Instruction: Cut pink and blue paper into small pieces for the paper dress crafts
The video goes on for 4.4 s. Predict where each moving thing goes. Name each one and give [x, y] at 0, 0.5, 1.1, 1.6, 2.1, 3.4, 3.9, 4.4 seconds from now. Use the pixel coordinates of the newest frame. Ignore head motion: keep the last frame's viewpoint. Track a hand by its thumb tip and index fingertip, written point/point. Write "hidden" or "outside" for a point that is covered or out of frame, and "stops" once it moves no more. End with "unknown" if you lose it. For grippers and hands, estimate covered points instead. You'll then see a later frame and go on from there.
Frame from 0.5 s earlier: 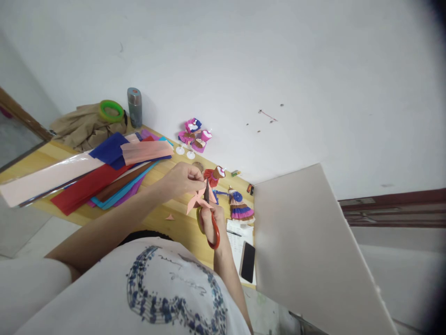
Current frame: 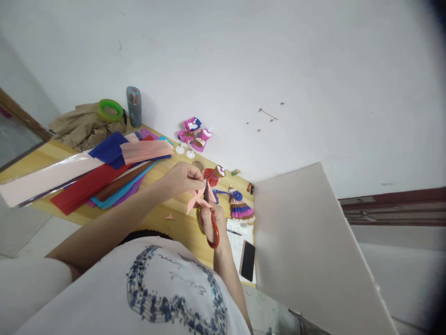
red and yellow handled scissors: hidden hidden [209, 210] [208, 211] [218, 203] [210, 210] stops

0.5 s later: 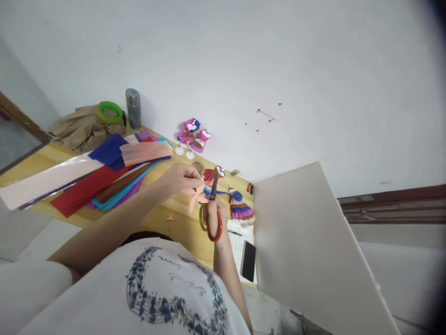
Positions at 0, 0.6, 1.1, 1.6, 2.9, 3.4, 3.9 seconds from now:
red and yellow handled scissors: hidden [208, 211] [207, 212] [218, 204] [210, 211] stops

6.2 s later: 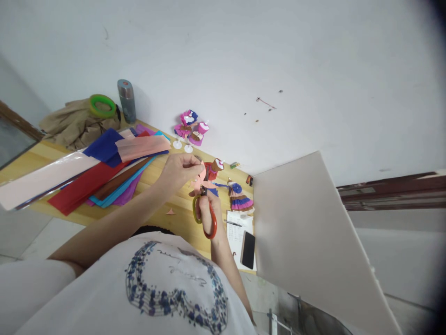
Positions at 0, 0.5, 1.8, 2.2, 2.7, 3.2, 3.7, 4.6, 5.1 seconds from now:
red and yellow handled scissors: [205, 205] [206, 204] [232, 196] [230, 195] [220, 199] [206, 207] [205, 192] [197, 199] [182, 217]
pink paper flower cutout: [200, 181] [201, 179] [214, 183] [215, 181] [182, 184] [161, 186] [184, 191] [159, 183] [152, 184]
left hand: [205, 168]/[201, 174] [205, 167]/[202, 174] [227, 177]/[222, 176] [216, 171]/[215, 177] unknown
right hand: [200, 194]/[190, 200] [203, 192]/[189, 196] [219, 186]/[225, 181] [222, 184]/[226, 182] [216, 191]/[218, 190] [199, 200]/[202, 198] [192, 188]/[197, 184] [190, 192]/[193, 190] [183, 219]/[180, 215]

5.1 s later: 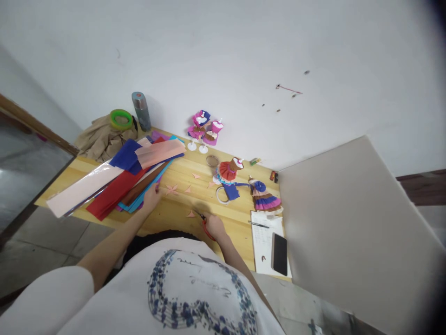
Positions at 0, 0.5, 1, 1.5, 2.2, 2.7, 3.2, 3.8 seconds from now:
red and yellow handled scissors: [203, 221] [204, 220] [210, 231] [211, 227] [216, 228] [214, 221] [212, 215] [210, 211]
small pink paper scrap: [191, 214] [194, 199] [197, 185] [199, 172] [223, 185] [220, 190] [216, 196] [212, 202]
left hand: [161, 189]/[160, 186] [166, 214]/[166, 214] [199, 209]/[199, 201] [203, 177]/[202, 173] [220, 189]/[215, 192] unknown
right hand: [205, 222]/[201, 219] [206, 221]/[203, 219] [209, 233]/[207, 228] [211, 228]/[207, 225] [214, 224]/[212, 221] unknown

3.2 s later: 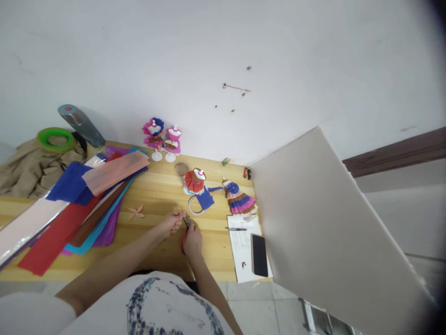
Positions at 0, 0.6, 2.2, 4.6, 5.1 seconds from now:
red and yellow handled scissors: [185, 233] [182, 229] [223, 194] [164, 250] [165, 241]
blue paper sheet: [205, 198] [205, 198] [205, 198] [150, 199] [149, 191]
small pink paper scrap: [180, 218] [175, 226] [185, 226] hidden hidden
left hand: [185, 214]/[184, 216] [178, 220]/[179, 220] [190, 230]/[188, 227] [145, 212]/[143, 207] [121, 215]/[131, 197]
right hand: [191, 233]/[190, 221] [185, 231]/[185, 224] [222, 196]/[222, 191] [168, 230]/[174, 228] [171, 230]/[171, 222]

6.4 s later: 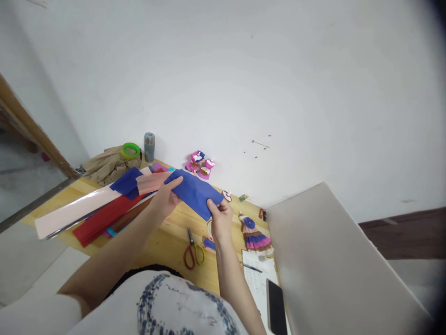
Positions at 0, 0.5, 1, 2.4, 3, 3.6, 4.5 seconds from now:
blue paper sheet: [195, 193] [199, 196] [199, 198] [194, 198] [193, 200] [192, 205] [193, 210]
left hand: [184, 178]/[186, 176] [185, 187]/[189, 181] [180, 186]/[182, 182] [201, 194]/[201, 201] [193, 196]/[191, 204] [195, 197]/[194, 202] [193, 200]/[196, 201]

